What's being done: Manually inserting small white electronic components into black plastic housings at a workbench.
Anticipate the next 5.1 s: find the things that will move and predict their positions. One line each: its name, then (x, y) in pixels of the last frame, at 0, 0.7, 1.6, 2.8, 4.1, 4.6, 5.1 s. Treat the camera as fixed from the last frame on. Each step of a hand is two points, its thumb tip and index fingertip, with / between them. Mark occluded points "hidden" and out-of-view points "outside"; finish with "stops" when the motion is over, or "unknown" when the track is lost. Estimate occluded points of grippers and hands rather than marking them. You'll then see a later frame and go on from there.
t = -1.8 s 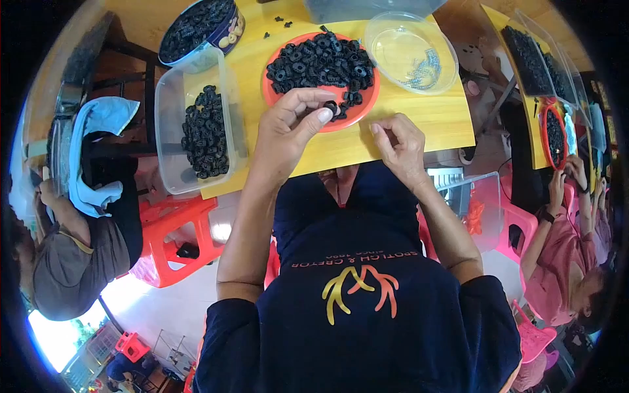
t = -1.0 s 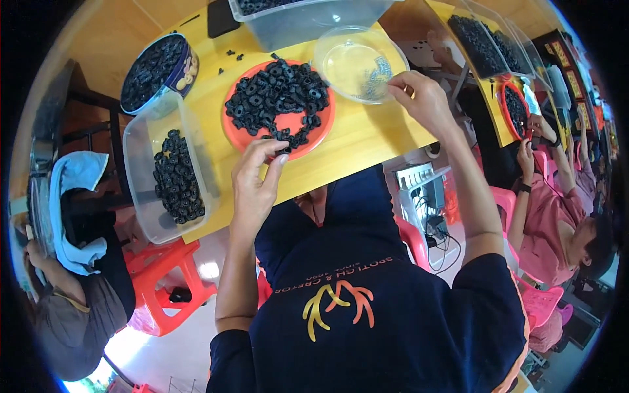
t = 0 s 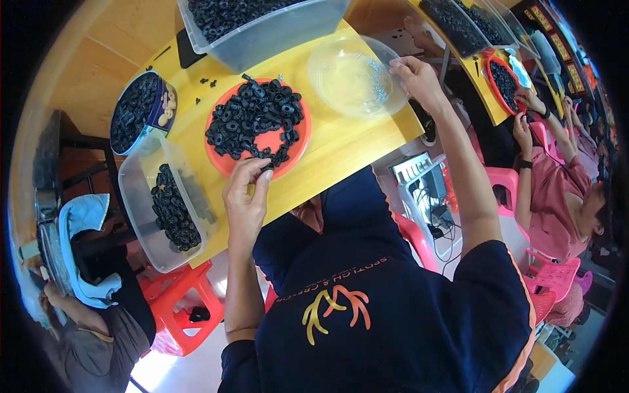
black plastic housing: (267, 167) (268, 166) (267, 168) (282, 158) (272, 201) (264, 190) (255, 178)
small metal spring: hidden hidden hidden (291, 160) (274, 200) (266, 189) (257, 176)
left hand: (266, 172)/(266, 162) (267, 171)/(267, 162) (265, 173)/(265, 163) (281, 166)/(279, 155) (273, 209)/(271, 198) (265, 197)/(262, 187) (255, 186)/(252, 171)
right hand: (396, 62)/(392, 64) (412, 65)/(411, 62) (347, 78)/(346, 73) (302, 159)/(297, 154) (275, 141)/(274, 135) (275, 144)/(273, 137) (264, 161)/(257, 158)

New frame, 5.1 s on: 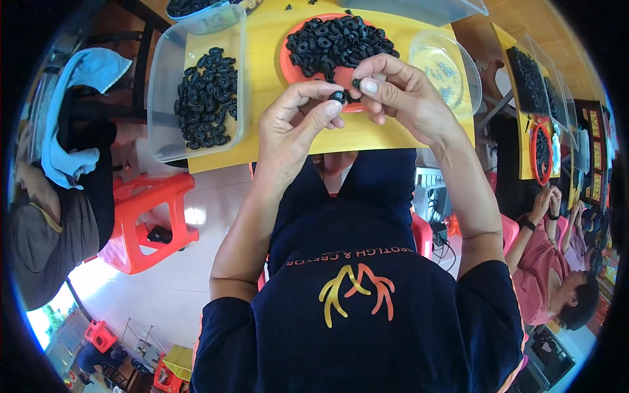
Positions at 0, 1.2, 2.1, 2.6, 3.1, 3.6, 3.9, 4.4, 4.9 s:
black plastic housing: (337, 97) hidden (353, 102) (351, 101) (357, 117) (364, 117) (363, 111) (361, 112) (343, 139)
black plastic plunger insert: (358, 84) (359, 94) (361, 99) (357, 100) (365, 117) (373, 118) (374, 110) (372, 111) hidden
right hand: (366, 84)/(353, 78) (370, 95)/(361, 87) (368, 102)/(364, 99) (362, 97)/(359, 97) (372, 123)/(385, 125) (378, 116)/(369, 122) (386, 103)/(357, 107) (385, 95)/(366, 118) (364, 125)/(344, 135)

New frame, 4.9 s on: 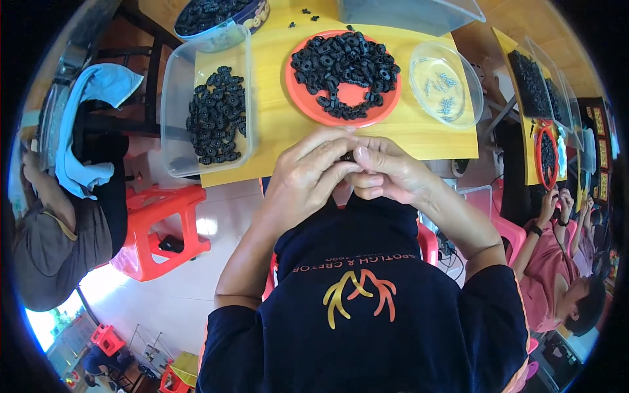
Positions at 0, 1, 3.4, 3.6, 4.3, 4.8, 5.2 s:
black plastic housing: hidden (332, 97) (345, 127) (345, 126) (345, 126) (356, 122) (374, 120)
small metal spring: hidden hidden hidden hidden hidden (420, 93) (389, 121)
left hand: (350, 163)/(351, 142) (327, 137)/(326, 121) (341, 133)/(343, 123) (341, 133)/(343, 123) (339, 133)/(342, 122) (352, 128)/(356, 116) (370, 127)/(371, 116)
right hand: (365, 143)/(347, 152) (337, 103)/(337, 94) (432, 94)/(431, 91) (430, 95)/(431, 91) (435, 95)/(436, 91) (426, 100)/(430, 101) (400, 128)/(406, 121)

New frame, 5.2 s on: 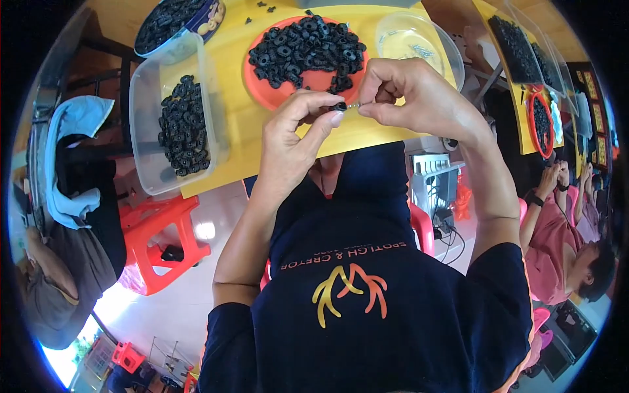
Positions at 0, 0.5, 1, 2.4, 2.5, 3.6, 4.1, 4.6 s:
black plastic housing: (338, 106) (357, 129) (355, 119) (291, 126) (292, 125) (311, 103) (314, 101) (317, 104)
small metal spring: (353, 105) (368, 123) (372, 110) hidden hidden hidden hidden hidden
black plastic plunger insert: hidden hidden hidden hidden hidden (318, 100) (328, 85) (325, 100)
left hand: (335, 114)/(335, 102) (355, 134)/(353, 126) (359, 128)/(354, 120) (290, 133)/(289, 123) (291, 133)/(289, 122) (312, 113)/(308, 97) (316, 109)/(313, 98) (317, 112)/(317, 102)
right hand: (367, 111)/(372, 101) (381, 122)/(384, 114) (379, 113)/(377, 106) (316, 86)/(311, 79) (314, 87)/(311, 80) (328, 104)/(318, 92) (343, 80)/(328, 72) (332, 98)/(322, 92)

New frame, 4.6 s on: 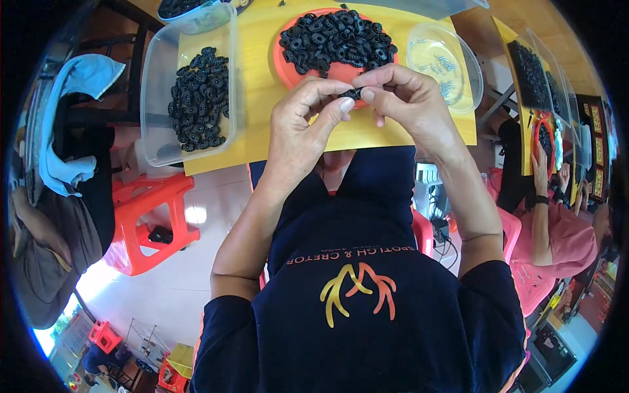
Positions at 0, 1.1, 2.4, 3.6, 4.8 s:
black plastic housing: (349, 94) (351, 97) (345, 129) (348, 128) hidden
black plastic plunger insert: (359, 92) (356, 96) hidden (357, 126) hidden
left hand: (348, 102)/(349, 93) (344, 103)/(350, 95) (344, 135)/(354, 112) (345, 134)/(348, 113) (323, 125)/(325, 112)
right hand: (366, 91)/(356, 84) (361, 96)/(364, 101) (366, 126)/(334, 129) (383, 108)/(343, 134) (338, 77)/(338, 71)

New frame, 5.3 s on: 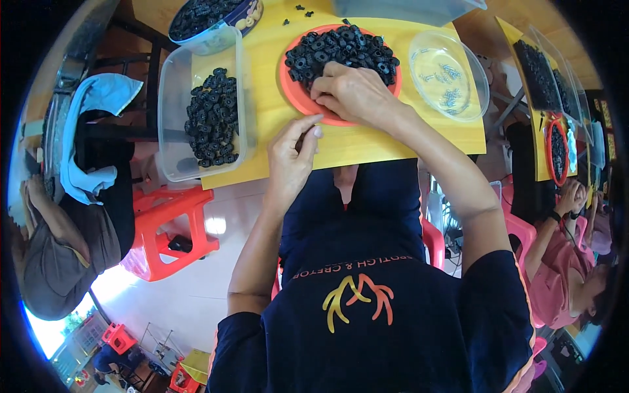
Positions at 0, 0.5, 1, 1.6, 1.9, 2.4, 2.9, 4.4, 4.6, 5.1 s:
black plastic housing: hidden hidden (323, 97) (319, 92) (320, 95) (316, 95) (346, 103) (343, 109) (362, 108) (361, 127)
small metal spring: hidden hidden hidden hidden hidden hidden hidden (420, 77) (389, 100) (368, 127)
left hand: (317, 130)/(319, 117) (316, 128)/(319, 114) (310, 121)/(314, 109) (307, 118)/(310, 106) (301, 110)/(302, 98) (301, 108)/(301, 97) (336, 112)/(338, 98) (336, 114)/(340, 103) (354, 116)/(357, 102) (356, 134)/(358, 124)
right hand: (324, 98)/(320, 93) (329, 97)/(321, 86) (334, 98)/(333, 88) (324, 95)/(328, 88) (329, 96)/(330, 88) (325, 101)/(321, 93) (354, 110)/(353, 106) (423, 82)/(426, 79) (397, 108)/(393, 97) (375, 130)/(373, 123)

